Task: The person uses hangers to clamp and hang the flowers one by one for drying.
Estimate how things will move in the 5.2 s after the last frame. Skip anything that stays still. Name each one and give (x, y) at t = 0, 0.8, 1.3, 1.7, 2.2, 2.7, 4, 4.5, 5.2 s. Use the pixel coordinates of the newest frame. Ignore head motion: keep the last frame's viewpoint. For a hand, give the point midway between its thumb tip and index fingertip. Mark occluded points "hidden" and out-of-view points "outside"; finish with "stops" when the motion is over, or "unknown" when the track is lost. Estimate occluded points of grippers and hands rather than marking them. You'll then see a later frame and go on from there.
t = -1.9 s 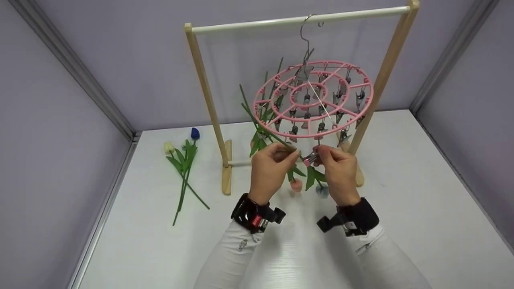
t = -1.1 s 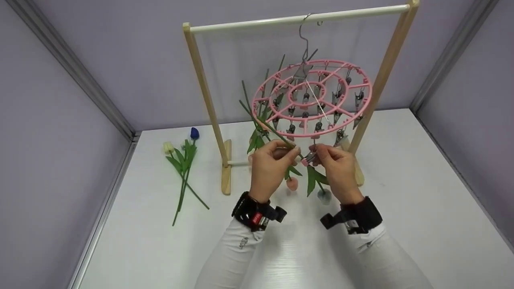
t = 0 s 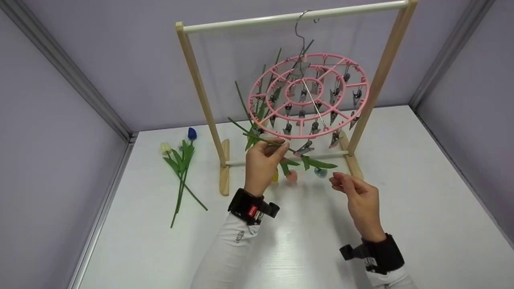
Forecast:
cream white tulip: (178, 174) (178, 174) (178, 174) (178, 174) (178, 174) (176, 173) (182, 170) (210, 189) (260, 193)
left hand: (287, 143) (270, 156) (233, 201) (212, 213) (191, 192) (192, 185) (200, 168) (236, 184) (273, 186)
right hand: (337, 174) (344, 187) (335, 207) (328, 221) (325, 229) (321, 227) (310, 226) (292, 219) (286, 207)

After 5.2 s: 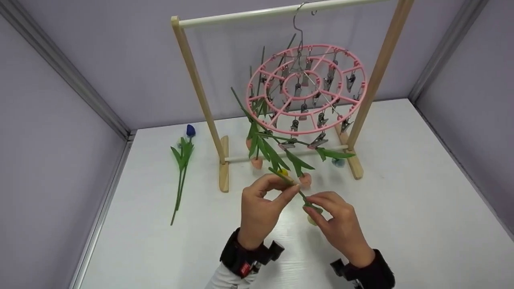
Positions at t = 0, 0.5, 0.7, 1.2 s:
right hand: (305, 204) (320, 184) (348, 141) (340, 124)

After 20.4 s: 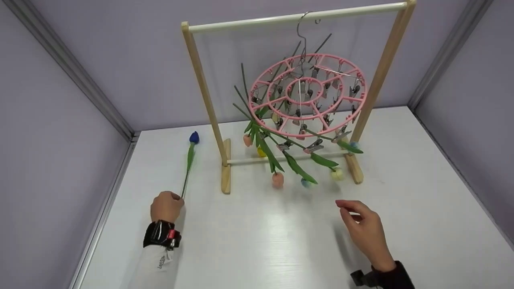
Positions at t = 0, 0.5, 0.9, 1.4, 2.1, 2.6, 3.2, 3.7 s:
dark blue tulip: (189, 169) (184, 171) (190, 195) (217, 203) (274, 201) (294, 200) (304, 199) (302, 196)
left hand: (182, 198) (169, 182) (172, 183) (203, 184) (267, 174) (290, 171) (307, 190) (308, 192)
right hand: (337, 202) (336, 199) (328, 200) (312, 204) (291, 212) (292, 207) (321, 188) (362, 104)

